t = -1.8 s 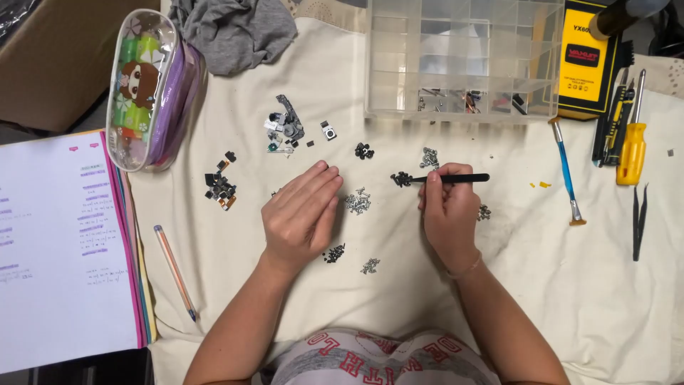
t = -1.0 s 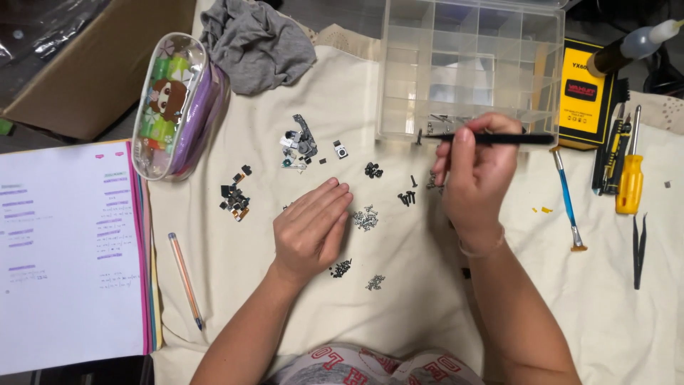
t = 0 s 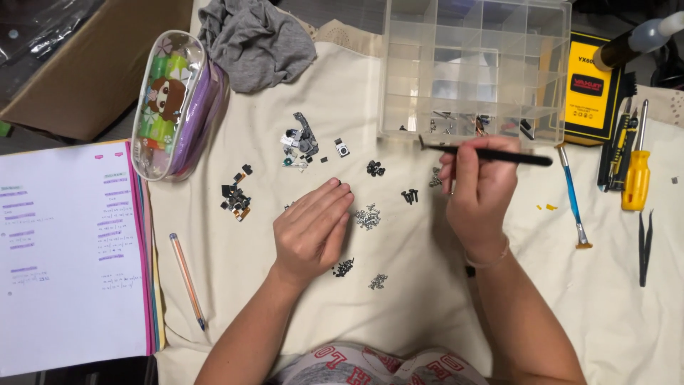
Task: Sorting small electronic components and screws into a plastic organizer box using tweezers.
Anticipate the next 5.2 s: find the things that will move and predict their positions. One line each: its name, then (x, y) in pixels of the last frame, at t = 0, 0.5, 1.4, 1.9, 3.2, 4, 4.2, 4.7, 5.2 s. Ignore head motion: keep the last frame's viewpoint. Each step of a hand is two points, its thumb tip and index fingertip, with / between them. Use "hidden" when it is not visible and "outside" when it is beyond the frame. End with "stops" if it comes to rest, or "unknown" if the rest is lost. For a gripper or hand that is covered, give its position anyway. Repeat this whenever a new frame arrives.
black tweezers: (489, 154) (467, 192) (466, 138) (456, 199) (456, 196) (486, 170) (453, 194) (496, 166) (520, 154)
long black screw: (421, 141) (386, 127) (386, 127) (386, 127) (386, 127) (386, 127) (386, 127) hidden hidden
long black screw: hidden hidden hidden hidden (411, 192) (411, 192) (413, 193) (427, 156) hidden
left hand: (346, 210)/(355, 196) (353, 217)/(359, 201) (342, 216)/(349, 202) (348, 219)/(354, 205) (350, 212)/(358, 197) (345, 213)/(351, 198) (338, 207)/(346, 192) (251, 196)/(255, 177) (120, 217)/(118, 193)
right hand: (468, 146)/(468, 146) (452, 187)/(450, 190) (449, 127)/(453, 127) (441, 195)/(441, 196) (442, 190)/(452, 188) (467, 161)/(482, 160) (441, 190)/(452, 187) (476, 156)/(490, 162) (516, 146)/(524, 148)

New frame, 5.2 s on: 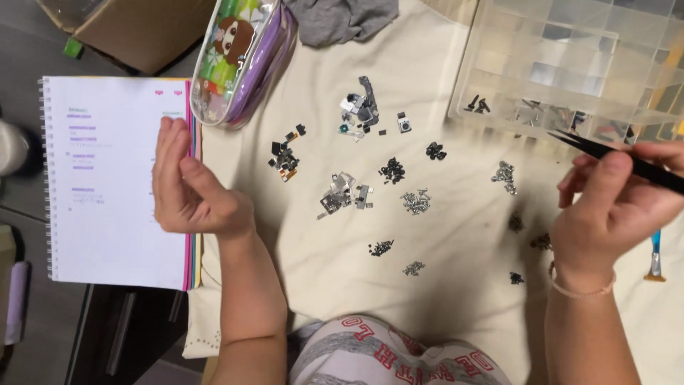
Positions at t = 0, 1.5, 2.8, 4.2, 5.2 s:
black tweezers: (625, 163) (501, 165) (640, 255) (640, 256) outside
left hand: (182, 158)/(182, 133) (345, 159)/(354, 143) (529, 180)/(522, 126) (552, 180)/(581, 148) (589, 206)/(607, 193)
right hand: (623, 153)/(631, 156) (484, 160)/(482, 151) (634, 241)/(640, 232) (634, 242)/(639, 233) outside

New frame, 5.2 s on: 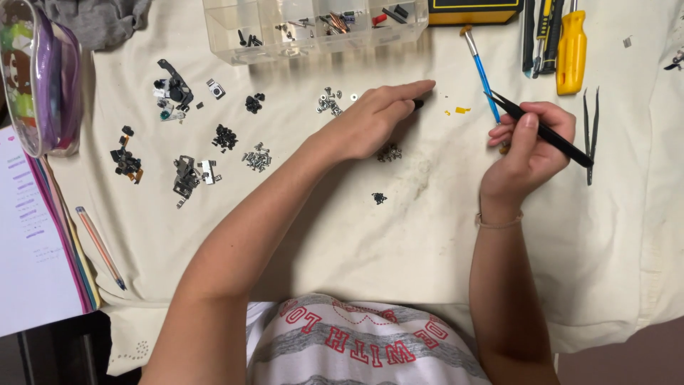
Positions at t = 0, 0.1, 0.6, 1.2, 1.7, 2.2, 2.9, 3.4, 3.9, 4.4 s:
black tweezers: (541, 129) (546, 138) (467, 100) (417, 102) (391, 152) (388, 102) (459, 92) (468, 94) outside (482, 104)
black oval button part: hidden (411, 98) (411, 98) (411, 98) (411, 98) (411, 98) (411, 98) (414, 102) outside outside
left hand: (405, 100)/(432, 81) (387, 89)/(416, 62) (267, 131)/(280, 114) (249, 152)/(261, 141) (242, 148)/(257, 137) (247, 151)/(260, 141) (248, 152)/(262, 142) (246, 151)/(262, 141) (248, 155)/(263, 144) (252, 155)/(265, 145)
right hand: (536, 117)/(529, 111) (542, 122)/(525, 124) (458, 102)/(459, 100) (393, 114)/(390, 107) (380, 156)/(372, 148) (375, 110)/(376, 104) (455, 79)/(436, 90) (462, 81)/(445, 98) outside (483, 90)/(458, 102)

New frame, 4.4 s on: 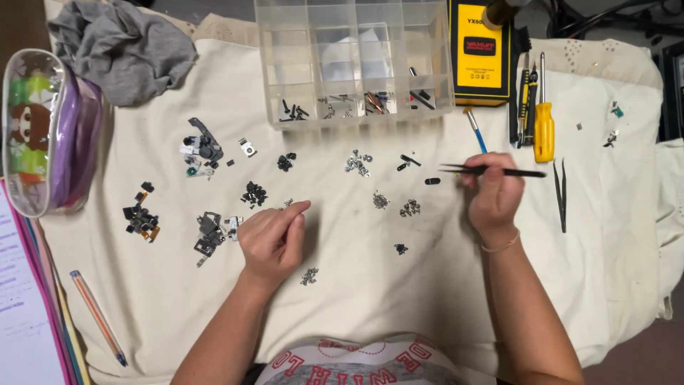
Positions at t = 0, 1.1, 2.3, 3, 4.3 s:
black tweezers: (494, 171) (475, 177) (482, 161) (465, 160) (492, 158)
black oval camera lens cover: (432, 181) (431, 177) hidden hidden (423, 76)
thin black strip: (413, 161) (413, 161) (413, 161) (414, 159) (429, 63)
right hand: (498, 162)/(470, 167) (475, 168)/(457, 176) (482, 153)/(458, 157) (461, 150)/(443, 160) (496, 156)/(476, 146)

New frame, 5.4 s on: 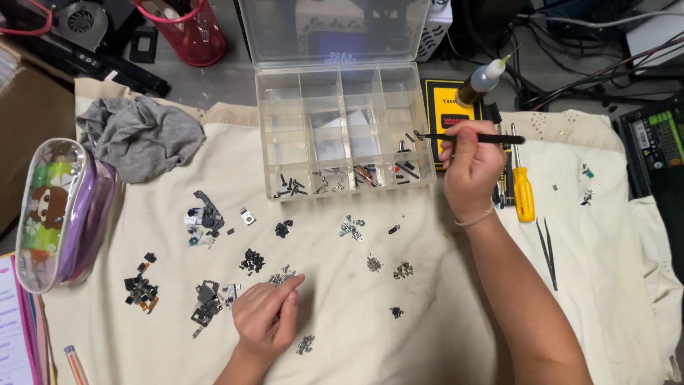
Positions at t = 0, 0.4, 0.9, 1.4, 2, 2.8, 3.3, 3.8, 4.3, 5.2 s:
black tweezers: (472, 138) (479, 237) (431, 233) (430, 229) (398, 232) (433, 235) (428, 220) (493, 179) (488, 211) (425, 222)
black oval button part: (418, 135) (395, 142) (395, 142) (395, 142) (395, 142) (395, 142) (395, 142) (395, 142) hidden hidden
black oval button part: (393, 230) (393, 230) (393, 230) (393, 230) (393, 230) (393, 230) (387, 231) (426, 178) hidden hidden
left hand: (290, 290)/(299, 279) (297, 296)/(305, 285) (294, 293)/(303, 283) (294, 294)/(306, 281) (293, 294)/(305, 280) (293, 293)/(306, 279) (295, 295)/(307, 281) (293, 294)/(302, 284) (303, 305)/(311, 292) (329, 333)/(334, 328)
right hand: (468, 128)/(450, 136) (475, 234)/(455, 227) (426, 228)/(416, 227) (424, 221)/(414, 227) (390, 225)/(380, 230) (426, 231)/(416, 231) (419, 214)/(419, 215) (484, 167)/(483, 168) (477, 199)/(487, 204) (408, 217)/(409, 213)

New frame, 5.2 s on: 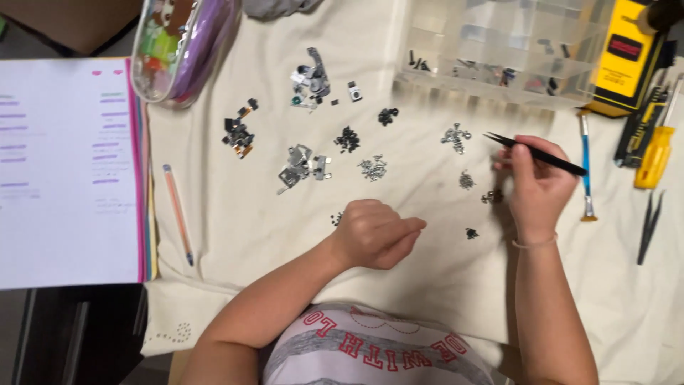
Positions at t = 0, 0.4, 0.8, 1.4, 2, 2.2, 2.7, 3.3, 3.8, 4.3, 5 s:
black tweezers: (537, 154) (506, 154) (529, 158) (577, 146) (499, 156) (500, 156) (591, 49) (495, 150) (537, 146) (572, 140) (516, 158)
small silver washer: hidden (463, 137) (478, 137) hidden hidden hidden hidden hidden hidden hidden hidden
small silver screw: hidden hidden hidden hidden (449, 142) (448, 141) (530, 33) (499, 49) stops
small silver screw: hidden hidden hidden hidden hidden hidden hidden (447, 134) (479, 119) (523, 52) (523, 52)
left hand: (415, 228)/(422, 225) (411, 219)/(420, 212) (411, 200)/(420, 194) (406, 200)/(416, 196) (397, 203)/(407, 197) (397, 202)/(408, 197) (401, 194)/(407, 190) (399, 202)/(410, 197) (400, 207)/(410, 200) (404, 197)/(409, 194) (401, 202)/(412, 196)
right hand: (520, 144)/(518, 141) (489, 148)/(488, 142) (507, 150)/(503, 146) (536, 127)/(545, 120) (481, 154)/(477, 149) (481, 152)/(476, 148) (568, 45)/(562, 39) (475, 147)/(476, 140) (506, 133)/(509, 131) (543, 125)/(546, 115) (495, 146)/(495, 144)

